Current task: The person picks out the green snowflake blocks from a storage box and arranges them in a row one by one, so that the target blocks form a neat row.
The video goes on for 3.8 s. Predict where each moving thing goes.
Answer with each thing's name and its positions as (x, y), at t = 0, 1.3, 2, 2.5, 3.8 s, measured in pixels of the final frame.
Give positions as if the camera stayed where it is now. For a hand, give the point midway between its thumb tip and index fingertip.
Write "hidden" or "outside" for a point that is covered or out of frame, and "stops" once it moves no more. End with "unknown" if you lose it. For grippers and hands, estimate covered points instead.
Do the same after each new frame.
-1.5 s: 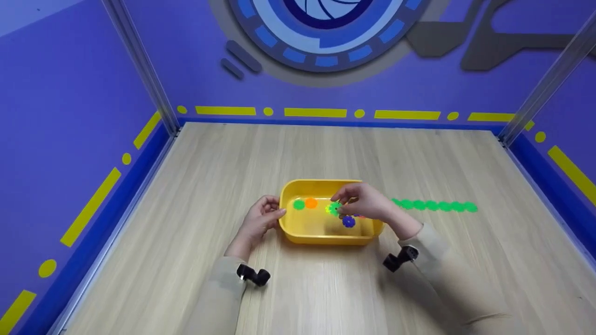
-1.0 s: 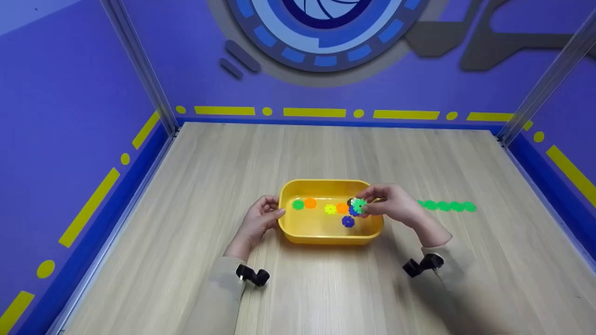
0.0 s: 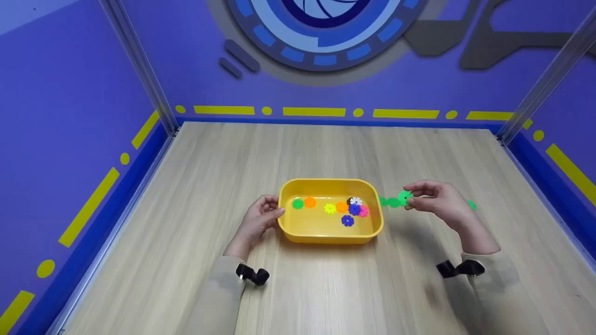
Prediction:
green snowflake block: (405, 197) (470, 190) (482, 198) (483, 203) (483, 206)
right hand: (408, 198) (472, 191) (482, 199) (485, 204) (494, 202)

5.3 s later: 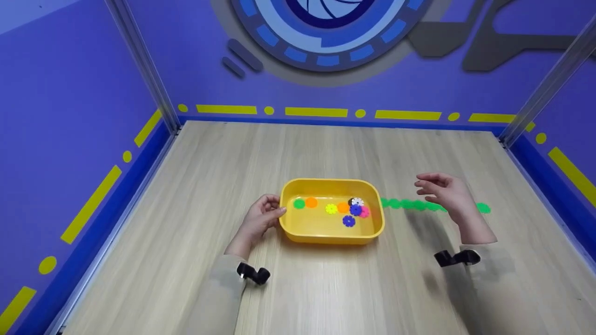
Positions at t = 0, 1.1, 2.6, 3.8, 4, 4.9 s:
green snowflake block: (299, 204) (299, 204) (299, 204) (306, 215) (308, 215) (332, 208)
right hand: (421, 182) (359, 187) (302, 206) (309, 219) (311, 218) (336, 210)

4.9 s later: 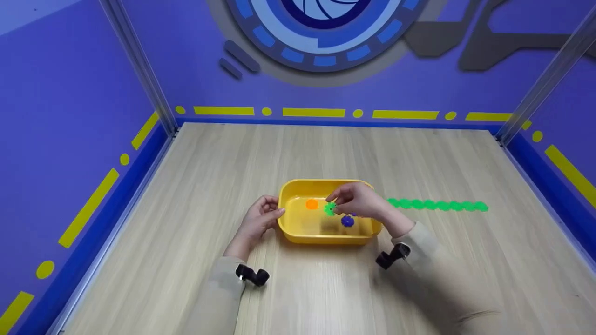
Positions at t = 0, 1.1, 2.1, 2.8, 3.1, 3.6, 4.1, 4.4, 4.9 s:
green snowflake block: (331, 208) (384, 199) (443, 194) (468, 194) (483, 196) (495, 202) (495, 205) (495, 206) hidden
right hand: (334, 210) (388, 199) (445, 194) (470, 196) (485, 198) (498, 205) stops

